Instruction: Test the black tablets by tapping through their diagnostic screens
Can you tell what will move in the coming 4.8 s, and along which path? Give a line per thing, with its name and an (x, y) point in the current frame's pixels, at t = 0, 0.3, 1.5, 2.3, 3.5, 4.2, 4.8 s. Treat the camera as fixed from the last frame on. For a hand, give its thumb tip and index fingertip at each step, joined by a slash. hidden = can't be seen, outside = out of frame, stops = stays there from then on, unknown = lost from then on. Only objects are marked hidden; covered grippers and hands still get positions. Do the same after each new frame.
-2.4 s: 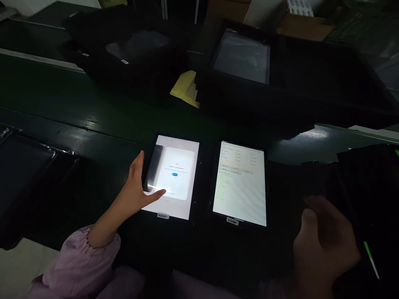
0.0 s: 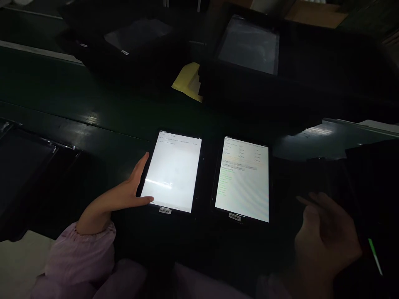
left hand: (156, 197)/(145, 151) (155, 198)/(144, 151) (156, 202)/(146, 151) (151, 189)/(148, 154) (140, 158)/(141, 145) (142, 150)/(145, 145) (144, 150)/(146, 145)
right hand: (303, 206)/(318, 193) (296, 203)/(297, 193) (257, 210)/(246, 205) (238, 211)/(230, 207) (283, 179)/(268, 174) (267, 174)/(256, 167) (244, 182)/(233, 177)

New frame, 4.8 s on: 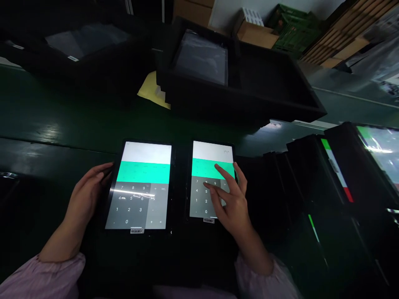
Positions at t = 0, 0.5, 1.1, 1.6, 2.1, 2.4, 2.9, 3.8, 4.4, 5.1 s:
left hand: (108, 170)/(111, 164) (108, 169)/(111, 163) (109, 170)/(112, 163) (118, 177)/(121, 164) (117, 181)/(122, 168) (122, 184)/(122, 167) (131, 189)/(124, 165) (120, 183)/(122, 166) (126, 164)/(126, 148) (125, 157)/(127, 144)
right hand: (213, 189)/(204, 185) (237, 179)/(229, 173) (232, 178)/(225, 172) (209, 179)/(199, 175) (169, 182)/(164, 181) (168, 183)/(162, 179) (151, 200)/(142, 195) (170, 183)/(162, 176) (224, 164)/(216, 157) (233, 166)/(224, 162)

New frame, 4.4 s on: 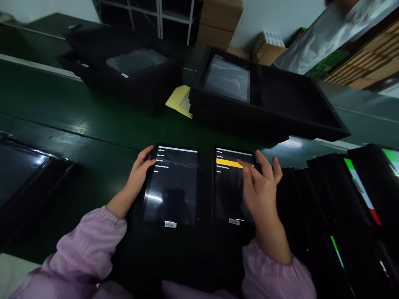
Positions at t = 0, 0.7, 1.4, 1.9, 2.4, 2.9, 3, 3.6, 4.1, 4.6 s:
left hand: (154, 159)/(154, 146) (154, 154)/(155, 143) (155, 157)/(156, 144) (163, 161)/(155, 144) (157, 154)/(156, 143) (155, 152)/(155, 143) (155, 153)/(156, 142) (159, 153)/(157, 143) (157, 156)/(157, 143) (159, 163)/(157, 141)
right hand: (243, 169)/(235, 163) (253, 172)/(242, 168) (224, 181)/(215, 178) (250, 172)/(242, 166) (238, 167)/(233, 159) (240, 173)/(232, 167) (237, 175)/(229, 167) (246, 172)/(238, 164) (251, 173)/(242, 164) (255, 173)/(246, 165)

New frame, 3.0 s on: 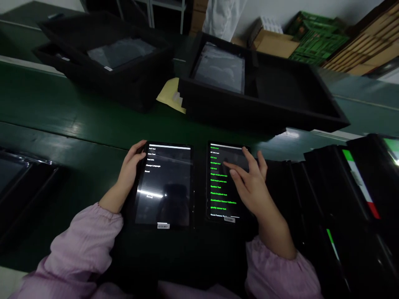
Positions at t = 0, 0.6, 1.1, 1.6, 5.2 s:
black tablet with barcode label: (9, 184) (9, 184) (9, 184) (9, 184) (86, 240)
left hand: (145, 153)/(146, 141) (150, 153)/(148, 141) (147, 155)/(148, 142) (150, 163)/(148, 140) unknown
right hand: (231, 172)/(224, 164) (240, 170)/(232, 161) (245, 170)/(237, 161) (249, 170)/(240, 162) (100, 275)/(120, 231)

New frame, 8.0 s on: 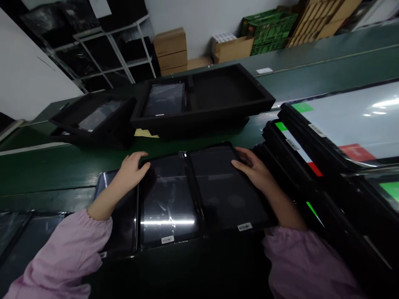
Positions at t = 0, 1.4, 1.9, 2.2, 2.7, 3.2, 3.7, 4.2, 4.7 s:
black tablet with barcode label: (229, 188) (231, 187) (241, 187) stops
black tablet with barcode label: (117, 214) (112, 213) (126, 208) stops
left hand: (149, 162)/(149, 155) (91, 208)/(103, 212) (110, 207)/(113, 197) (120, 193)/(117, 177) (106, 169)/(103, 164) (118, 201)/(108, 173) (116, 191)/(106, 174) (105, 190)/(98, 178) (106, 191)/(100, 179)
right hand: (230, 159)/(232, 149) (243, 152)/(236, 155) (250, 166)/(252, 159) (233, 172)/(231, 167) (197, 188)/(195, 176) (189, 211)/(186, 202) (136, 273)/(130, 258) (136, 259)/(132, 248) (139, 253)/(136, 241)

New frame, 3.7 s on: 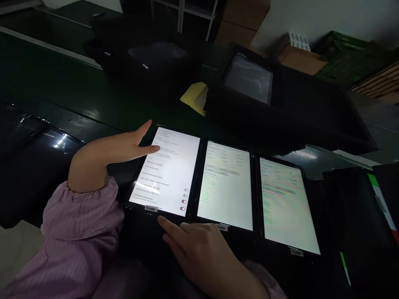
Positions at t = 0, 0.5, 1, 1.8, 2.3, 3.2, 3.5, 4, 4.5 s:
left hand: (160, 145)/(146, 120) (148, 138)/(135, 119) (149, 139)/(137, 122) (159, 157)/(148, 125) (170, 164)/(158, 118) (159, 148)/(145, 119) (160, 148)/(141, 119) (152, 193)/(126, 155) (155, 167)/(118, 142)
right hand: (168, 234)/(160, 217) (172, 223)/(163, 209) (171, 217)/(163, 203) (176, 211)/(168, 197) (182, 208)/(176, 191) (274, 226)/(251, 211) (292, 247)/(270, 226) (245, 229)/(235, 219) (317, 247)/(294, 240)

